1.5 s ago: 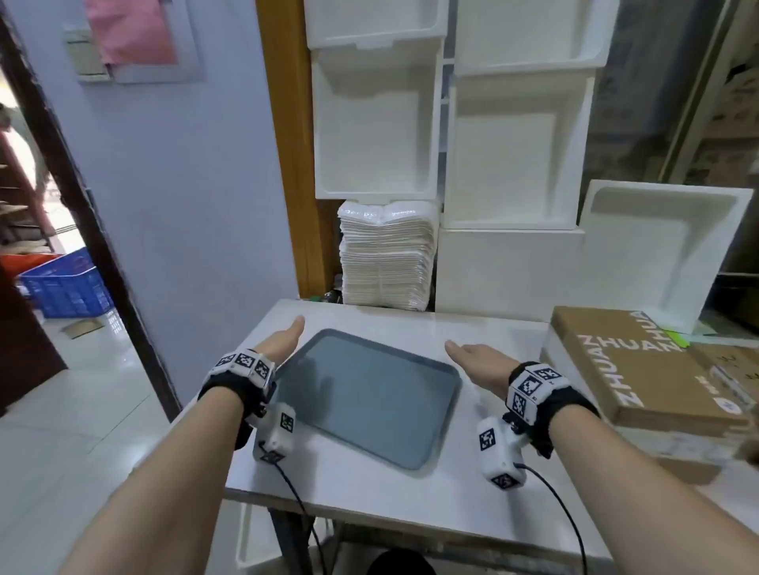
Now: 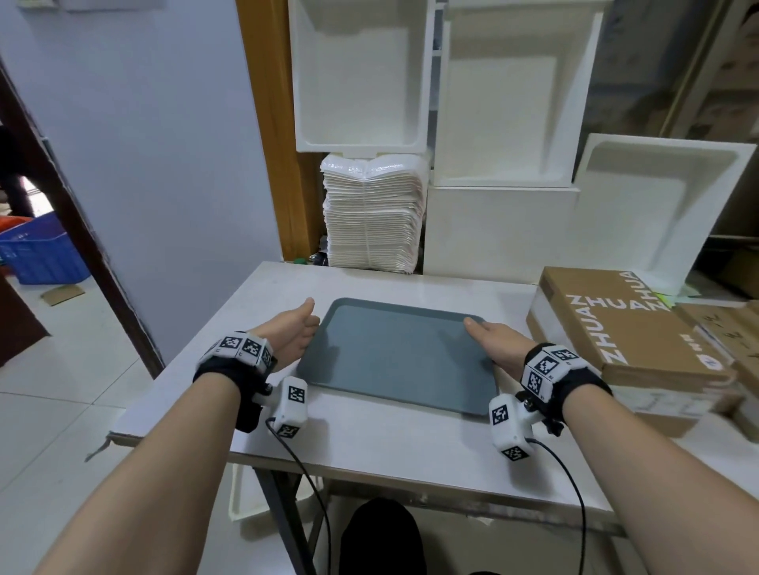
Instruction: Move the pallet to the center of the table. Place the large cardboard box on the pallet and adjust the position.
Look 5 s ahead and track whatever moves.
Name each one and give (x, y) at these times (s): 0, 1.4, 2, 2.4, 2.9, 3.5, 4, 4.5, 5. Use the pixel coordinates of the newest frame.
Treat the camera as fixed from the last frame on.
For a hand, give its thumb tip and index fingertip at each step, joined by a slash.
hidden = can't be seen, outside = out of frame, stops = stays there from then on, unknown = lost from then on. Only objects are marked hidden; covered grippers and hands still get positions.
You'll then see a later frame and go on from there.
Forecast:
gray-blue plastic tray: (400, 354) (448, 392) (470, 407) stops
large ZHUAN cardboard box: (623, 344) (623, 344) (623, 344) (623, 344) (638, 353) (606, 305) (492, 303) (465, 329) (463, 327)
left hand: (313, 302)/(318, 324) (349, 311)/(349, 329) (480, 241)/(476, 260) (573, 263)/(554, 281) (588, 294)/(579, 312) (546, 231)/(563, 263) (437, 233)/(458, 265) (416, 273)/(436, 296) (393, 238)/(398, 265)
right hand: (462, 318)/(473, 332) (515, 341)/(533, 348) (562, 252)/(569, 267) (662, 293)/(662, 301) (679, 306)/(684, 332) (670, 250)/(643, 294) (549, 250)/(532, 290) (508, 289)/(511, 335) (485, 337)/(500, 288)

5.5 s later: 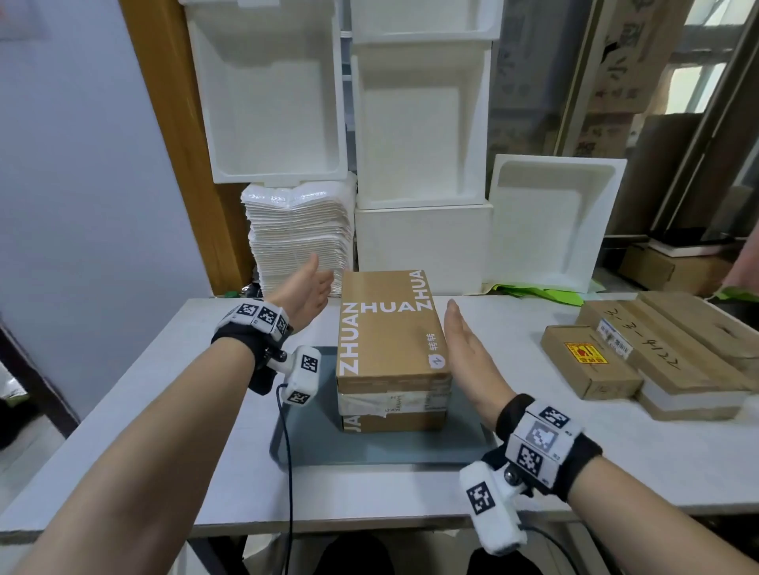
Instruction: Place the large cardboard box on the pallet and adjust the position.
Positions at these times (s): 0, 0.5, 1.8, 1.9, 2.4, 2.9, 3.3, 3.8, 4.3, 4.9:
large ZHUAN cardboard box: (391, 349) (392, 348) (395, 353) (395, 352) (394, 351) (394, 356) (394, 357) (394, 366) (391, 377) (392, 378)
left hand: (317, 254)/(331, 275) (326, 257)/(352, 278) (289, 268)/(310, 289) (293, 262)/(315, 284) (304, 261)/(332, 290) (303, 275)/(339, 300) (309, 290)/(348, 315) (306, 300)/(346, 324) (297, 321)/(343, 339) (294, 357)/(340, 358)
right hand: (451, 303)/(442, 298) (452, 311)/(447, 301) (497, 279)/(482, 287) (494, 286)/(480, 294) (489, 290)/(492, 290) (488, 273)/(477, 283) (492, 293)/(472, 304) (493, 307)/(455, 322) (479, 296)/(439, 332) (493, 349)/(450, 362)

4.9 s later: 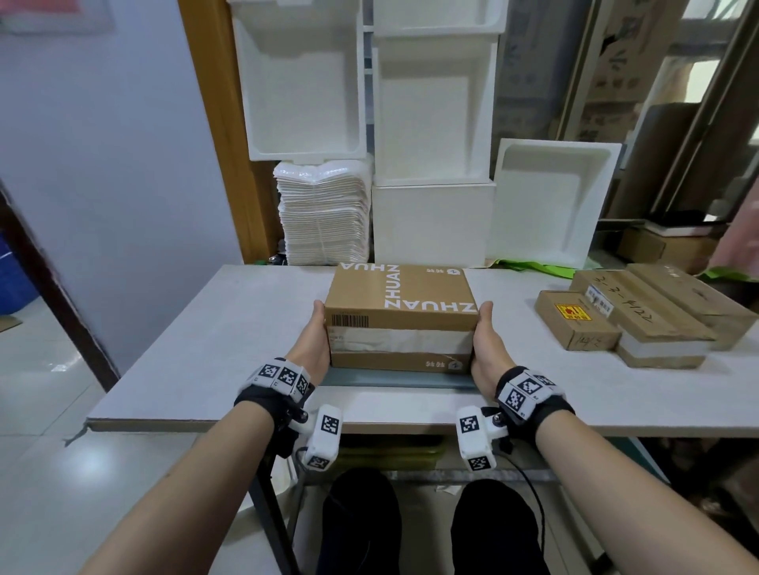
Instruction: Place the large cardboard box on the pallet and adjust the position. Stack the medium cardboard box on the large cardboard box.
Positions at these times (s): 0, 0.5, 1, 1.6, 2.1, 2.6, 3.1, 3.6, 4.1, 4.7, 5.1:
medium cardboard box marked 3-3-4122: (640, 315) (640, 315) (640, 315) (640, 315) (640, 315) (640, 315) (661, 312) (651, 309) (656, 267) (487, 233) (418, 249)
left hand: (320, 299)/(358, 304) (318, 301)/(353, 305) (319, 299)/(356, 308) (332, 177)/(351, 204) (502, 189)/(502, 216) (608, 235)/(597, 263) (646, 276)/(638, 298) (636, 275)/(644, 292) (640, 234)/(652, 251) (452, 194)/(471, 217) (372, 208)/(389, 235)
right hand: (487, 296)/(451, 312) (489, 301)/(452, 317) (489, 299)/(455, 319) (551, 234)/(524, 257) (661, 244)/(619, 272) outside/(714, 288) (753, 304)/(721, 327) (734, 306)/(702, 332) (750, 263)/(702, 288) (573, 209)/(518, 237) (488, 223)/(451, 251)

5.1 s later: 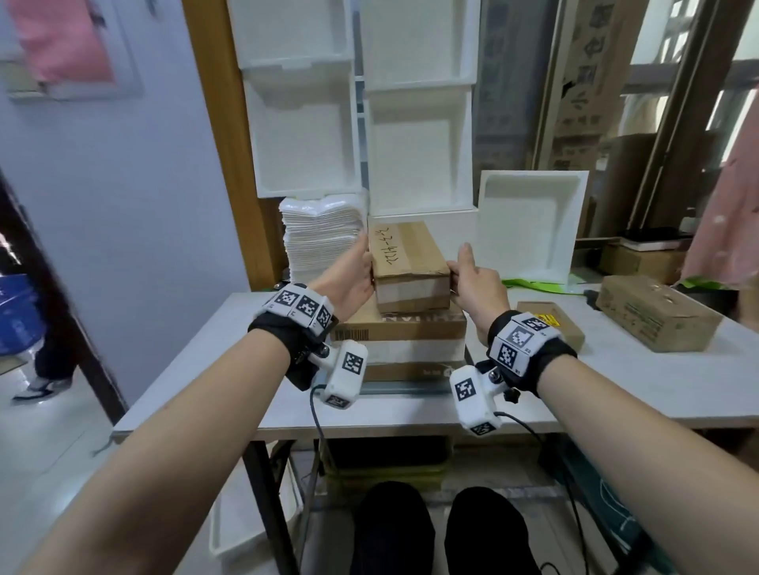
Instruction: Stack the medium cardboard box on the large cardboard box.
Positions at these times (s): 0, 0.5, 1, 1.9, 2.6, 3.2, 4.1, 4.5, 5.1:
medium cardboard box marked 3-3-4122: (408, 266) (405, 275) (404, 276) (401, 271) (397, 278) (394, 272) stops
left hand: (367, 231)/(383, 255) (347, 231)/(353, 258) (360, 213)/(369, 239) (344, 220)/(359, 243) (324, 226)/(330, 250) (320, 225)/(339, 250) (323, 233)/(349, 258) (323, 240)/(355, 263) (325, 241)/(360, 256)
right hand: (464, 239)/(438, 266) (452, 248)/(448, 254) (430, 264)/(418, 261) (451, 244)/(450, 227) (463, 241)/(465, 246) (457, 217)/(455, 230) (453, 246)/(462, 253) (455, 237)/(444, 255) (453, 248)/(441, 259)

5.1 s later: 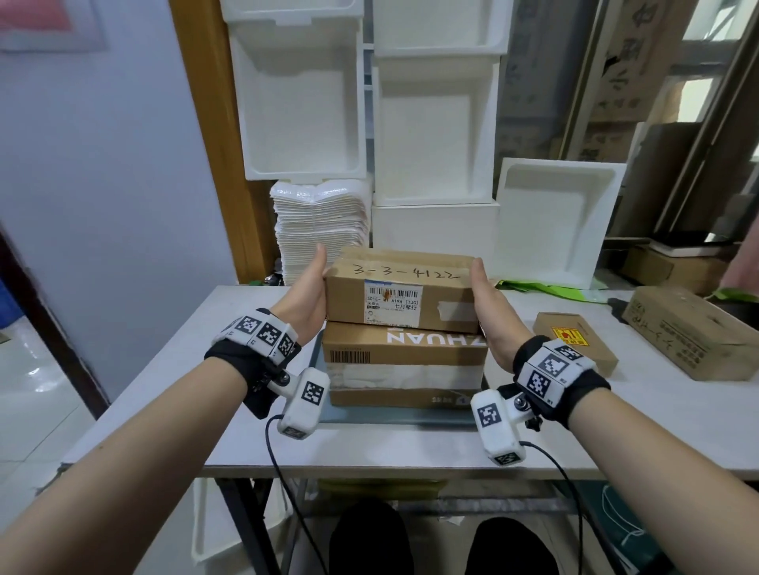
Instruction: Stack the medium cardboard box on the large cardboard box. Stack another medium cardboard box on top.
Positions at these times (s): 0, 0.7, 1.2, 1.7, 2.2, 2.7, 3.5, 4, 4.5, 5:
left hand: (321, 242)/(363, 261) (331, 262)/(361, 276) (333, 268)/(358, 276) (333, 263)/(360, 275) (316, 212)/(318, 228) (445, 162)/(435, 184) (616, 253)/(590, 270) (679, 292)/(657, 310) (689, 319)/(686, 330) (698, 297)/(689, 312)
right hand: (477, 258)/(459, 266) (473, 260)/(457, 267) (473, 260)/(453, 270) (474, 260)/(457, 270) (504, 244)/(500, 254) (571, 241)/(558, 251) (697, 302)/(673, 313) outside outside/(749, 342) (728, 323)/(722, 331)

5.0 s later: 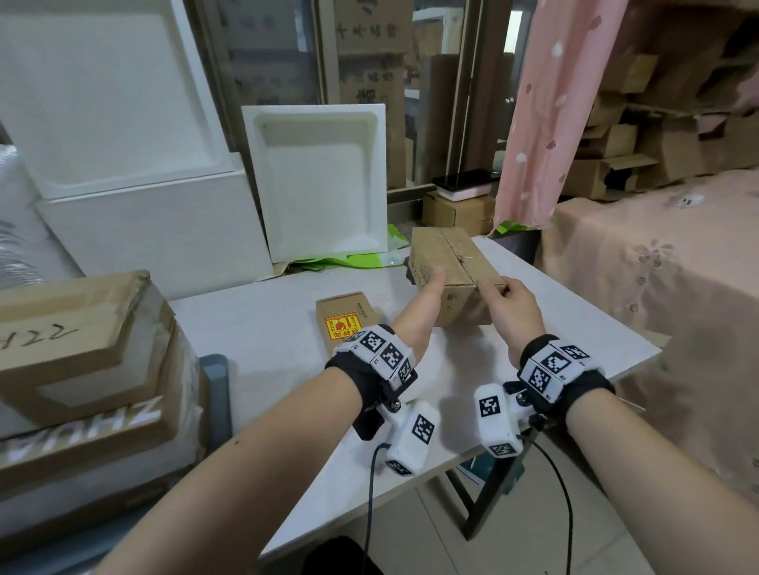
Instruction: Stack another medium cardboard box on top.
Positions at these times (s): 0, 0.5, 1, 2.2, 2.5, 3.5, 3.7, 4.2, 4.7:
medium cardboard box with dark print: (455, 275) (388, 215) (56, 183) outside outside outside outside outside outside
left hand: (444, 260)/(451, 270) (363, 181)/(383, 205) outside/(50, 180) outside outside outside outside outside outside
right hand: (479, 277)/(482, 282) (431, 208)/(429, 221) (87, 168)/(128, 197) outside outside outside outside outside (41, 253)/(37, 199)

